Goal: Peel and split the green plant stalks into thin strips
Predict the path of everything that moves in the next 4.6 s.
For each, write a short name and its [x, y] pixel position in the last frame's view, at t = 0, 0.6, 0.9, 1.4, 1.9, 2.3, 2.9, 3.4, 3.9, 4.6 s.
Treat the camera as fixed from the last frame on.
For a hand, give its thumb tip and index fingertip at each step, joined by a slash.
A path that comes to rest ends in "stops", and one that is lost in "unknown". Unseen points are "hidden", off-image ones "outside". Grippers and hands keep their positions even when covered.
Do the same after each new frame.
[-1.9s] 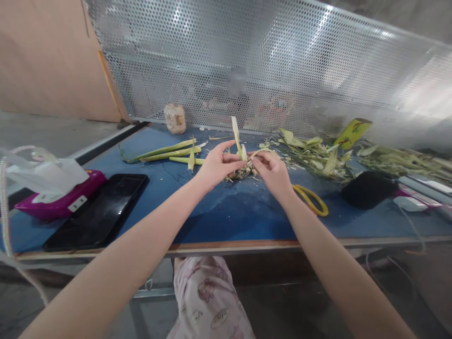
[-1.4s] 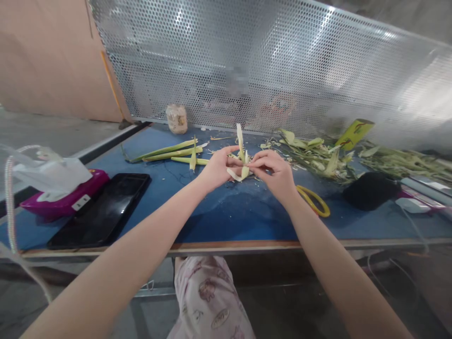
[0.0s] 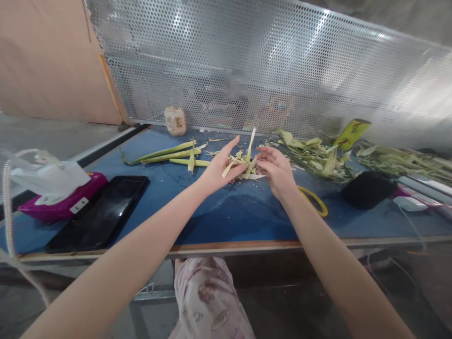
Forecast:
left hand: [249, 169]/[241, 137] [248, 176]/[243, 146] [247, 173]/[241, 145] [251, 176]/[246, 150] [246, 174]/[244, 145] [247, 171]/[243, 147] unknown
right hand: [257, 159]/[259, 150] [256, 162]/[249, 151] [256, 165]/[241, 158] [252, 175]/[248, 170] [255, 168]/[250, 158] [257, 165]/[245, 155] [257, 166]/[248, 164] [250, 169]/[249, 160] [248, 168]/[246, 168] [246, 175]/[249, 177]

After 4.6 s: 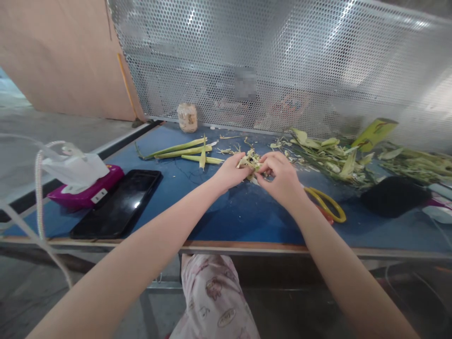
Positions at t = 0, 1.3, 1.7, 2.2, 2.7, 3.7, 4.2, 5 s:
left hand: [253, 169]/[246, 153] [254, 168]/[253, 149] [255, 167]/[254, 146] [256, 165]/[251, 146] [254, 163]/[248, 147] stops
right hand: [259, 173]/[263, 176] [263, 174]/[263, 172] [260, 172]/[262, 167] [262, 166]/[264, 157] [264, 164]/[259, 160] [258, 169]/[256, 170] [258, 166]/[253, 166] [259, 167]/[259, 165]

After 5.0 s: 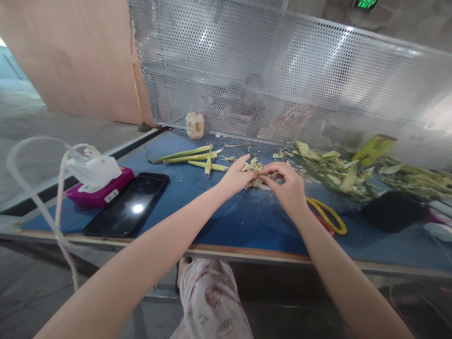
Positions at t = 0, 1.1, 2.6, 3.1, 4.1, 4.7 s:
pale green split plant stalk: [257, 170] [262, 171] [268, 172] [269, 170] [264, 172] [262, 172]
left hand: [257, 173]/[251, 155] [263, 186]/[253, 150] [263, 178]/[241, 150] [267, 180]/[247, 151] [265, 164]/[245, 145] [266, 165]/[228, 145]
right hand: [263, 176]/[264, 174] [268, 171]/[269, 166] [264, 181]/[261, 170] [277, 168]/[273, 167] [264, 177]/[259, 174] [262, 179]/[266, 179]

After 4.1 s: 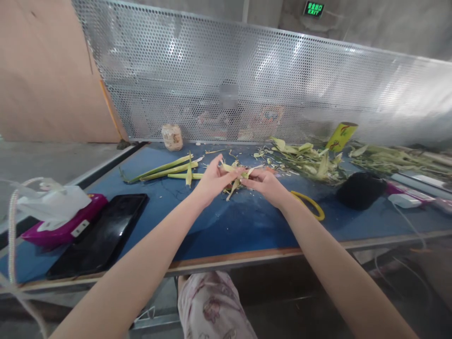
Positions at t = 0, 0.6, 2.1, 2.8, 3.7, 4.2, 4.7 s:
left hand: [240, 169]/[221, 152] [241, 170]/[204, 155] [243, 180]/[219, 153] [238, 174]/[219, 149] [245, 188]/[217, 159] [244, 187]/[220, 156] [243, 179]/[214, 154]
right hand: [241, 181]/[237, 179] [240, 183]/[244, 182] [249, 169]/[249, 172] [239, 175]/[235, 182] [240, 177]/[242, 177] [246, 170]/[243, 175] [247, 172]/[234, 166]

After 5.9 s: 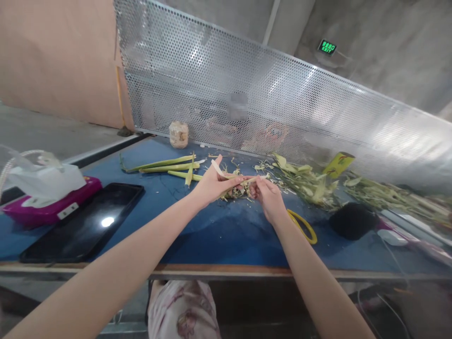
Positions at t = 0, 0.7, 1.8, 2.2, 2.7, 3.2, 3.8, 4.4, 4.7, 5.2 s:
left hand: [242, 179]/[218, 157] [242, 182]/[221, 155] [244, 198]/[224, 174] [246, 190]/[215, 161] [250, 191]/[221, 162] [250, 196]/[229, 160] [244, 184]/[235, 161] [240, 178]/[223, 155] [238, 176]/[220, 155] [241, 183]/[224, 155]
right hand: [256, 176]/[244, 178] [242, 185]/[240, 186] [242, 186]/[242, 186] [247, 181]/[239, 178] [248, 180]/[241, 176] [250, 179]/[241, 176] [243, 186]/[245, 196] [249, 185]/[250, 197] [248, 185]/[245, 185] [244, 183]/[240, 189]

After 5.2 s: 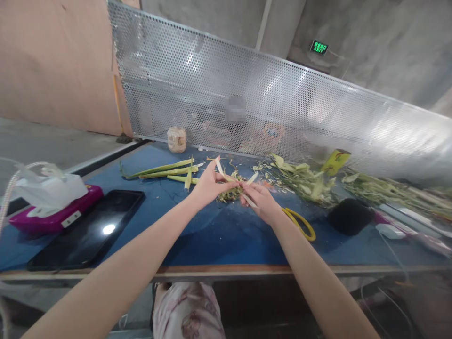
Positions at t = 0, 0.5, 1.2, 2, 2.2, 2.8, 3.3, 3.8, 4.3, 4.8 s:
left hand: [238, 184]/[221, 158] [237, 183]/[215, 158] [238, 192]/[222, 162] [242, 194]/[219, 165] [243, 191]/[219, 163] [240, 185]/[222, 158] [238, 184]/[222, 161] [240, 187]/[221, 159] [241, 193]/[222, 161] [235, 179]/[213, 155]
right hand: [241, 185]/[238, 190] [237, 188]/[240, 204] [238, 187]/[241, 188] [248, 178]/[244, 185] [248, 179]/[241, 182] [240, 187]/[243, 177] [242, 189]/[241, 176] [244, 184]/[237, 184] [247, 183]/[238, 182] [252, 175]/[238, 179]

